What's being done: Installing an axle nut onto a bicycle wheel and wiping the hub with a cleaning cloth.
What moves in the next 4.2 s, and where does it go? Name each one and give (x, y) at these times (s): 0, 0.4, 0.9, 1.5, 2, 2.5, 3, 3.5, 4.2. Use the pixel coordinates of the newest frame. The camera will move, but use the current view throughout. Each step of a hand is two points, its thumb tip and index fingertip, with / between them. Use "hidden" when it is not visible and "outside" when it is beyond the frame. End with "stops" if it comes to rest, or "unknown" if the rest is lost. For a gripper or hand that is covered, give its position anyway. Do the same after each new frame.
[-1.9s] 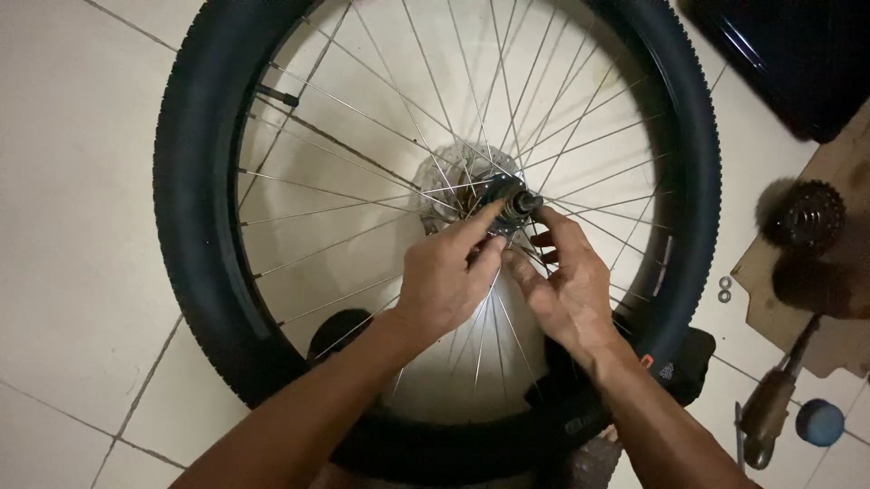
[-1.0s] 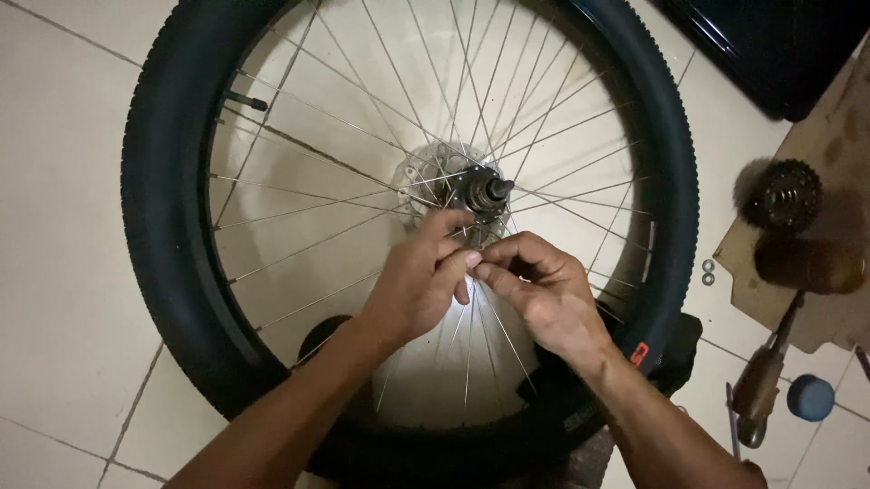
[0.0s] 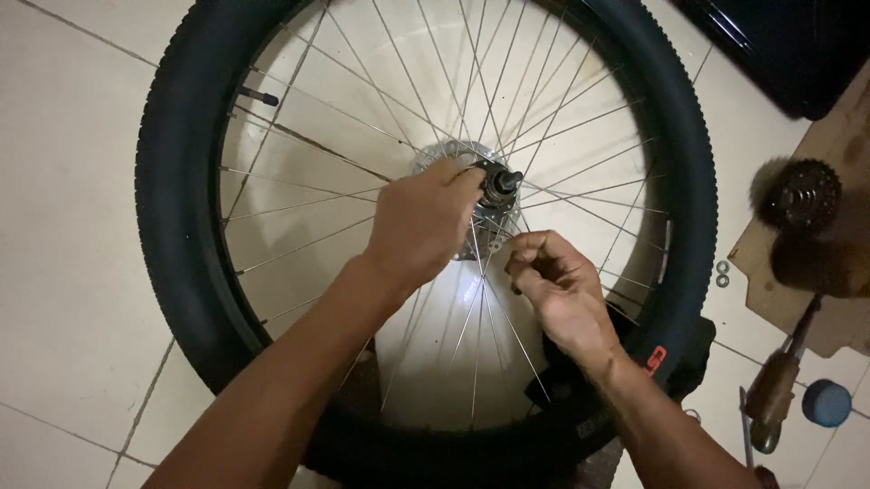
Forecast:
left hand: (475, 193)/(481, 178) (468, 189)/(477, 187) (485, 201)/(480, 199) (477, 203)/(475, 196) (485, 213)/(480, 204) (484, 210)/(482, 210) (488, 209)/(484, 206) stops
right hand: (513, 268)/(507, 250) (527, 263)/(517, 255) (520, 267)/(514, 262) (523, 265)/(515, 265) (522, 263)/(514, 265) (522, 262)/(515, 265) (523, 263)/(516, 263) (520, 259)/(515, 253) (511, 233)/(512, 221)

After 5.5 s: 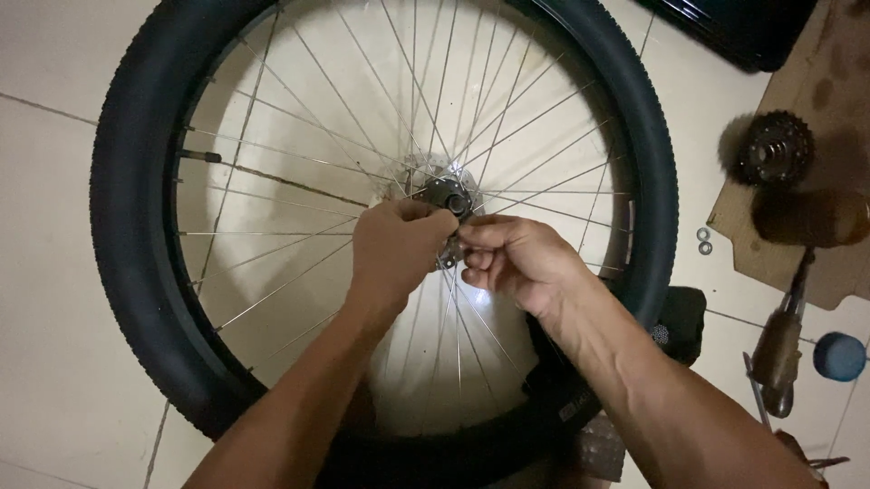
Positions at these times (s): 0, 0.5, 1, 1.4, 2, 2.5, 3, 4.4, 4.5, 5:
bicycle wheel with black tire: (408, 208) (409, 208) (410, 208) (410, 209) (413, 215) (411, 220) (402, 228) (403, 225) (404, 224) (389, 226)
left hand: (447, 226)/(443, 219) (446, 224)/(447, 218) (439, 209)/(431, 202) (441, 210)/(439, 207) (449, 216)/(445, 210) (453, 232)/(450, 216) (458, 237)/(465, 211) (414, 247)/(413, 228) (407, 245)/(405, 228) (388, 242)/(389, 223)
right hand: (457, 232)/(460, 231) (465, 225)/(467, 224) (465, 202)/(468, 200) (463, 207)/(466, 207) (469, 216)/(469, 212) (481, 232)/(483, 228) (492, 252)/(492, 241) (478, 222)/(482, 212) (477, 220)/(481, 210) (491, 214)/(491, 199)

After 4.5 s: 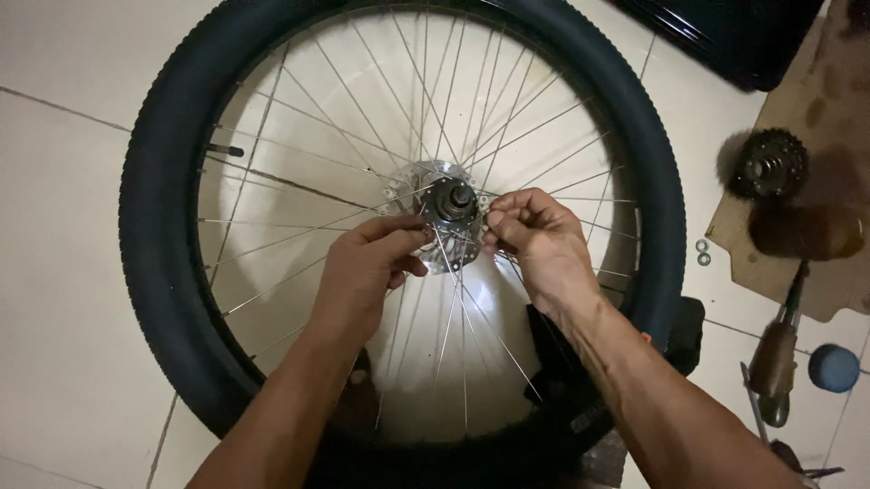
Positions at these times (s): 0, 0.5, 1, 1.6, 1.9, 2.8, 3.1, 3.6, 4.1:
bicycle wheel with black tire: (417, 219) (404, 219) (397, 218) stops
left hand: (421, 237)/(417, 222) (404, 233)/(405, 216) (401, 240)/(409, 222) (415, 257)/(420, 241) (414, 251)/(418, 233) (457, 273)/(453, 260) (462, 284)/(459, 269) stops
right hand: (487, 217)/(491, 207) (502, 210)/(502, 195) (512, 210)/(515, 195) (480, 240)/(482, 226) (483, 233)/(491, 213) (472, 225)/(498, 199) (470, 226)/(495, 197) (463, 214)/(484, 192) (462, 217)/(484, 193)

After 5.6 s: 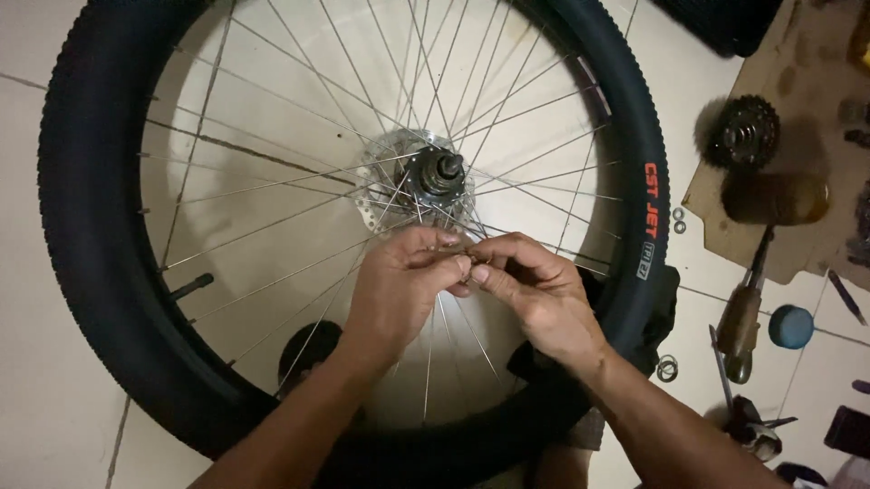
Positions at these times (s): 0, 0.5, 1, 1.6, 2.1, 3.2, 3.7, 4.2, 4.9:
bicycle wheel with black tire: (381, 187) (390, 179) (400, 186) (401, 191) (401, 189) (392, 188) (397, 183) (416, 182) (415, 190)
thin metal ring: (465, 261) (463, 262) (416, 244) (462, 258) (461, 257) (459, 268) (452, 267) (463, 267) (465, 267)
thin metal wire pick: hidden (473, 226) (484, 197) hidden hidden hidden hidden hidden hidden
left hand: (471, 261)/(460, 238) (467, 261)/(454, 227) (409, 233)/(400, 192) (456, 246)/(428, 188) (457, 248)/(429, 191) (452, 261)/(427, 201) (451, 266)/(410, 200) (458, 259)/(422, 193) (458, 266)/(430, 200)
right hand: (473, 272)/(469, 254) (490, 248)/(487, 238) (496, 208)/(497, 194) (480, 192)/(480, 165) (469, 177)/(463, 151) (474, 162)/(454, 142) (504, 176)/(484, 170) (522, 192)/(512, 194) (476, 166)/(465, 160)

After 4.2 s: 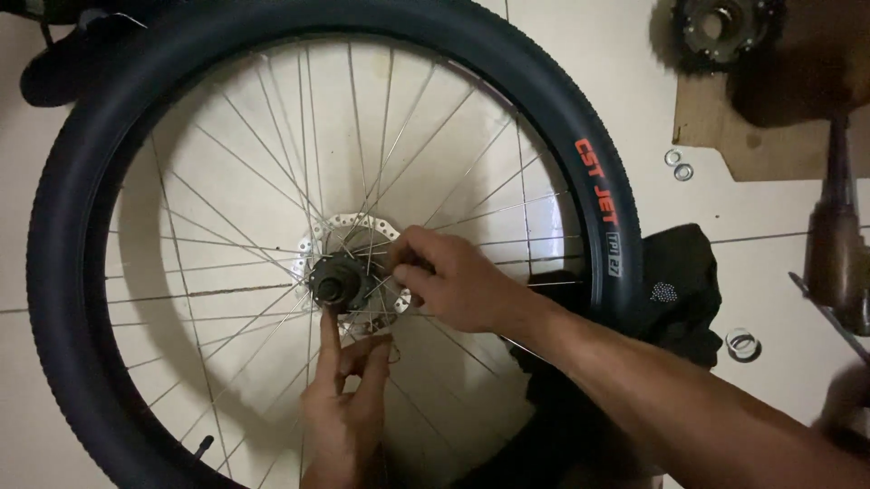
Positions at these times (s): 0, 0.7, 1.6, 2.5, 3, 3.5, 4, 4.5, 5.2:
bicycle wheel with black tire: (343, 272) (347, 277) (349, 274) (348, 271) (348, 272) (356, 274) (373, 272) stops
thin metal wire pick: hidden hidden hidden hidden hidden hidden (428, 332) (421, 406) (399, 393)
left hand: (380, 349)/(324, 302) (384, 354)/(329, 308) (384, 349)/(326, 307) (383, 350)/(326, 307) (368, 362)/(321, 311) (342, 406)/(317, 368) (270, 361)/(266, 340) (257, 332)/(249, 307) (235, 310)/(224, 295)
right hand: (399, 272)/(391, 277) (342, 270)/(333, 266) (345, 255)/(343, 268) (355, 252)/(351, 245) (350, 254)/(356, 258) (466, 227)/(476, 222) (456, 314)/(465, 317) (441, 408)/(443, 400) (421, 444)/(418, 429)

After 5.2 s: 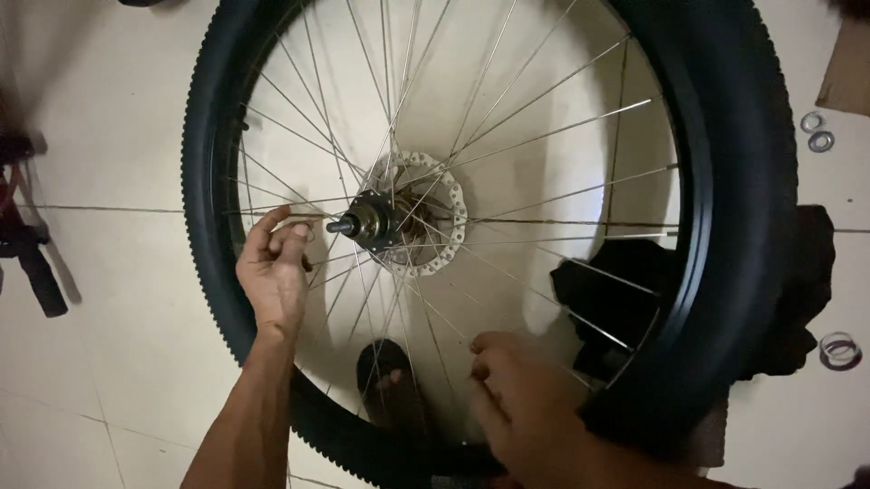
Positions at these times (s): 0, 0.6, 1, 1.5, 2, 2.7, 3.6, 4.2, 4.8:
bicycle wheel with black tire: (442, 211) (443, 209) (445, 211) (445, 211) (438, 211) (427, 204) (412, 210) stops
thin metal wire pick: (455, 333) (441, 338) (440, 317) (419, 257) hidden hidden hidden hidden hidden
left hand: (300, 228)/(291, 213) (294, 196)/(293, 184) (309, 230)/(311, 217) (338, 252)/(325, 222) (335, 247)/(319, 215) (354, 241)/(349, 213) (360, 250)/(351, 215) stops
right hand: (473, 385)/(470, 370) (448, 407)/(439, 365) (466, 347)/(463, 352) (446, 258)/(434, 254) (393, 238)/(374, 213) (377, 219)/(383, 209) (387, 219)/(362, 204) (371, 222)/(363, 223) (372, 227)/(365, 225)

